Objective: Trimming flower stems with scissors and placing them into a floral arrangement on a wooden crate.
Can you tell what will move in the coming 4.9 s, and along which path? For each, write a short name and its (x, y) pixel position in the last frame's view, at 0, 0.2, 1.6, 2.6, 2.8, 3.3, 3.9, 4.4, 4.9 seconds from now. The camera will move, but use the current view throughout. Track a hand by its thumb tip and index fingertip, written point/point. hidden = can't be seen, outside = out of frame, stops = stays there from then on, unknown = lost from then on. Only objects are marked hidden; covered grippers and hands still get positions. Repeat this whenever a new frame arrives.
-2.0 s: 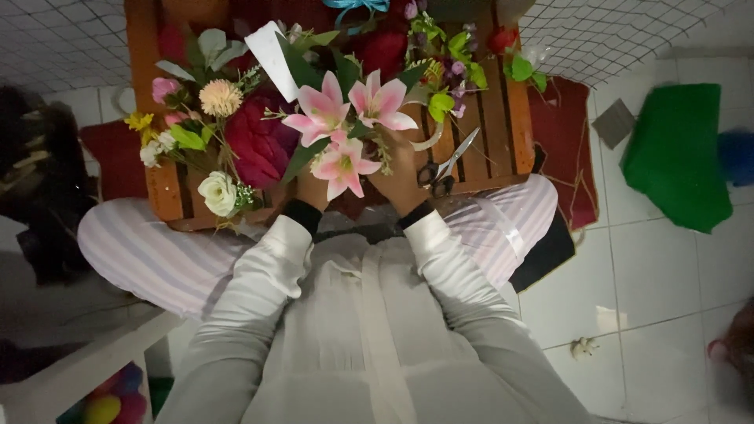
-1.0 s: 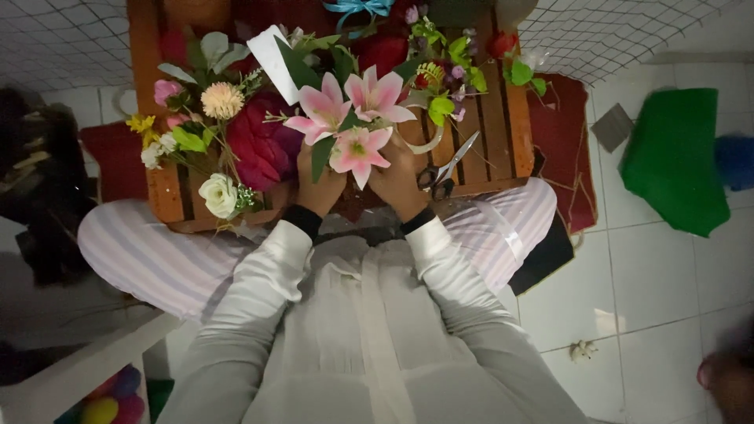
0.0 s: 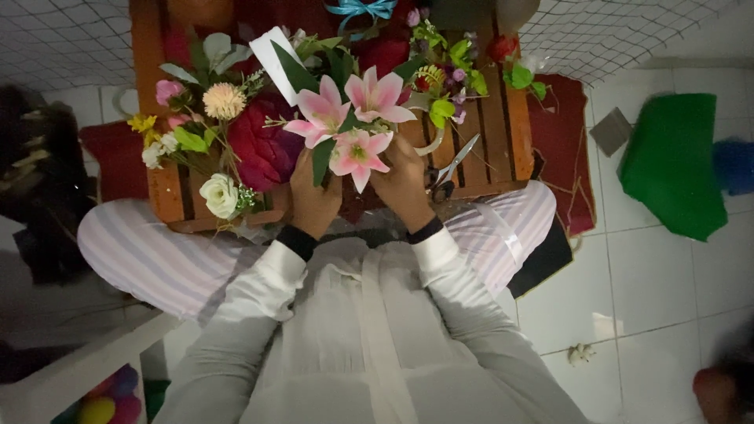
red rose sprig with pale green leaves: (428, 77) (428, 77) (437, 70) (527, 96) (513, 165) (386, 229) (357, 229) (355, 230) (353, 239)
left hand: (336, 162)/(334, 136) (336, 176)/(328, 147) (344, 212)/(353, 198) (391, 207)/(403, 193) (405, 217)/(408, 176) (357, 245)/(363, 231) (337, 230)/(352, 210) (342, 231)/(360, 223) (334, 243)/(351, 230)
right hand: (362, 154)/(370, 134) (376, 161)/(378, 145) (422, 105)/(426, 90) (535, 107)/(541, 112) (518, 172)/(525, 166) (394, 235)/(408, 228) (380, 230)/(391, 198) (377, 224)/(382, 221) (371, 228)/(379, 214)

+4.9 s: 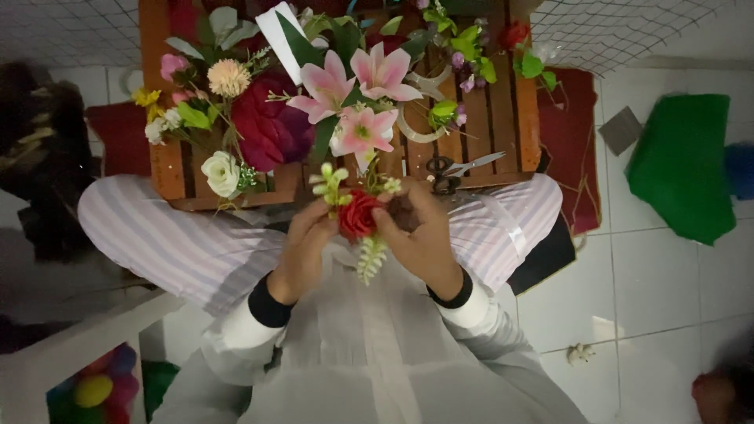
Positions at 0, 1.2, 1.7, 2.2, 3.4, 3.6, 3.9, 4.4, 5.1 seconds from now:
red rose sprig with pale green leaves: (359, 216) (358, 222) (361, 231) (361, 222) (358, 214) (358, 214) (362, 209) stops
left hand: (339, 221)/(357, 209) (338, 210)/(358, 212) (362, 238)/(346, 245) (345, 227)/(363, 217) (344, 211)/(351, 233) (344, 209)/(352, 231) (348, 217)/(362, 225) (344, 216)/(359, 222) (349, 218)/(360, 217)
right hand: (377, 209)/(385, 195) (366, 219)/(376, 183) (350, 226)/(374, 212) (371, 200)/(379, 207) (372, 221)/(367, 228) (367, 227)/(364, 233) (354, 230)/(366, 207) (367, 228)/(360, 226) (354, 236)/(371, 203)

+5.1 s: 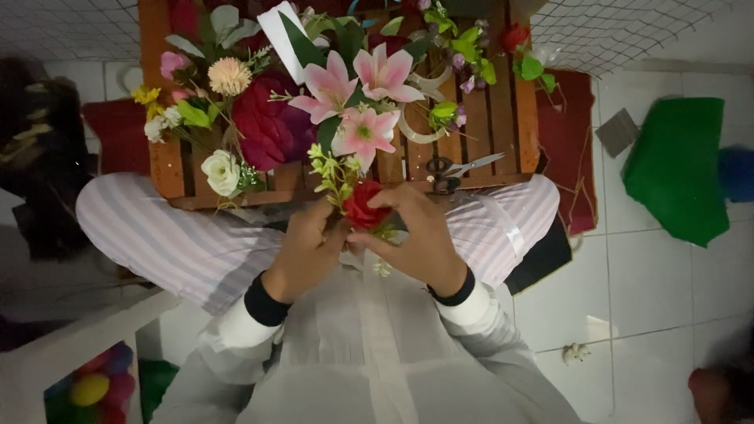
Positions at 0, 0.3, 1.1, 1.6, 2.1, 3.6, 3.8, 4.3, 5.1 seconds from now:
left hand: (350, 217)/(361, 216) (351, 226)/(367, 230) (354, 232)/(356, 191) (352, 236)/(358, 208) (357, 232)/(362, 240) (354, 224)/(351, 235) (348, 219)/(352, 225) (348, 220)/(355, 226) (335, 202)/(347, 204)
right hand: (356, 235)/(373, 202) (362, 223)/(371, 210) (355, 234)/(371, 189) (373, 213)/(377, 198) (389, 209)/(377, 187) (395, 204)/(378, 186) (376, 233)/(379, 190) (379, 213)/(382, 192) (379, 197)/(379, 174)

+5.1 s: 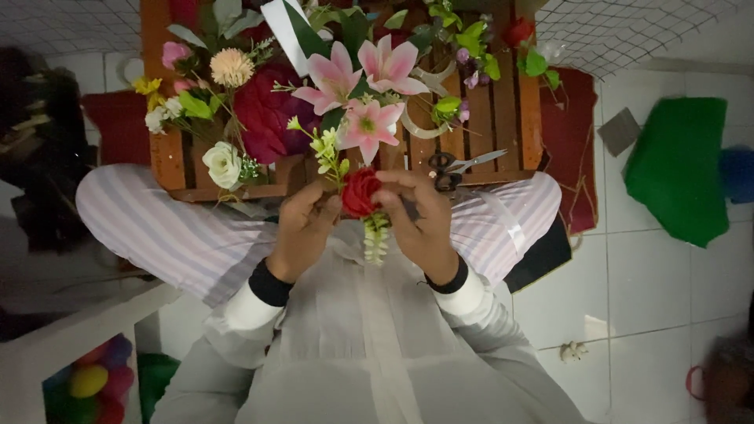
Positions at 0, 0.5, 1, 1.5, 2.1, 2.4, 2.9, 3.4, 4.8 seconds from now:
red rose sprig with pale green leaves: (360, 193) (359, 194) (354, 194) (357, 201) (360, 198) (350, 194) (350, 197) (351, 193) (337, 163)
left hand: (336, 196)/(348, 198) (336, 194)/(348, 203) (326, 189)/(347, 197) (331, 195)/(348, 204) (348, 209)/(357, 204) (333, 203)/(345, 193) (343, 214)/(354, 200) (340, 202)/(344, 215) (327, 183)/(336, 172)
right hand: (380, 191)/(380, 167) (359, 208)/(369, 175) (387, 200)/(387, 171) (356, 217)/(355, 181) (375, 194)/(372, 177) (376, 196)/(360, 196) (347, 220)/(350, 205) (356, 204)/(356, 200) (349, 174)/(347, 178)

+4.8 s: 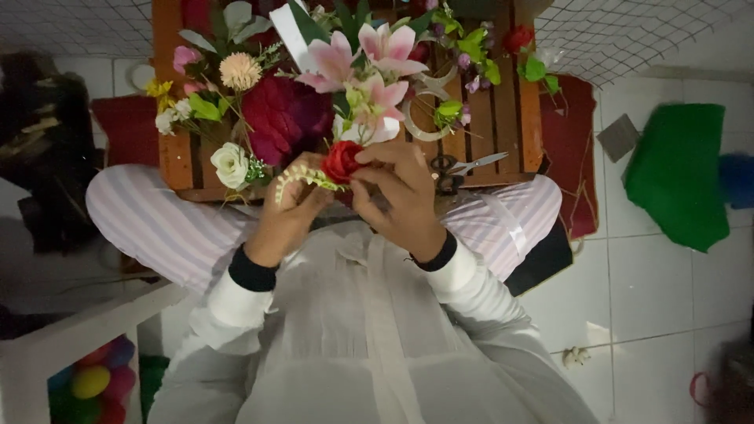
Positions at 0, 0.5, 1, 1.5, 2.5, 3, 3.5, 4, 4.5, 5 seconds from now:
pink lily bunch in white foam block: (364, 80) (364, 80) (364, 80) (345, 63) (395, 53) (396, 43) (400, 52) stops
red rose sprig with pale green leaves: (342, 163) (323, 181) (278, 164) (283, 181) (282, 180) (316, 180) (342, 178) (354, 185) (360, 182) (364, 185)
left hand: (332, 183)/(340, 172) (306, 200)/(314, 182) (273, 184)/(269, 191) (255, 181)/(267, 186) (258, 187)/(261, 175) (289, 191)/(301, 167) (304, 193)/(310, 190) (330, 190)/(336, 173) (334, 200)/(332, 189) (354, 195)/(345, 197)
right hand: (354, 173)/(351, 177) (348, 198)/(342, 176) (385, 139)/(387, 113) (353, 128)/(370, 100) (391, 111)/(405, 76) (396, 105)/(412, 80) (420, 112)/(431, 83) (393, 193)/(391, 183) (363, 188)/(371, 188) (379, 178)/(377, 196)

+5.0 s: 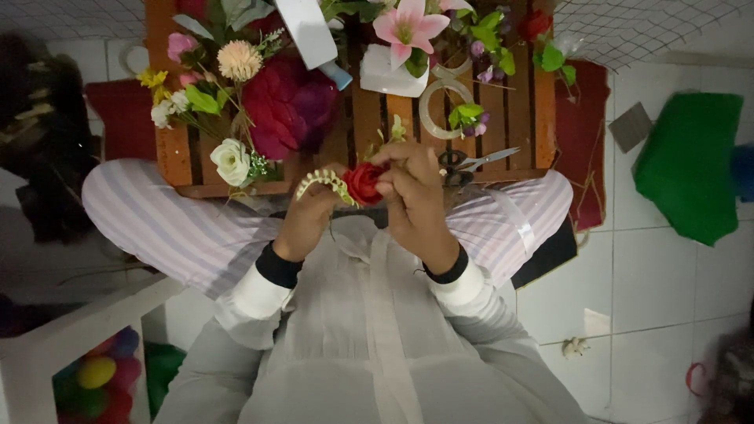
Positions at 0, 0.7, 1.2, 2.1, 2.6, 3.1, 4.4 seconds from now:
red rose sprig with pale green leaves: (363, 183) (358, 177) (361, 166) (368, 171) (361, 163) (367, 158) (371, 152)
left hand: (353, 190)/(344, 193) (336, 189)/(342, 180) (340, 180)/(345, 171) (339, 184)/(349, 182) (331, 175)/(341, 174) (333, 175)/(335, 156) (340, 175)/(346, 181)
right hand: (378, 179)/(376, 195) (368, 178)/(368, 190) (378, 177)/(371, 174) (378, 168)/(394, 196) (377, 177)/(370, 168) (382, 166)/(379, 180) (377, 159)/(378, 171)

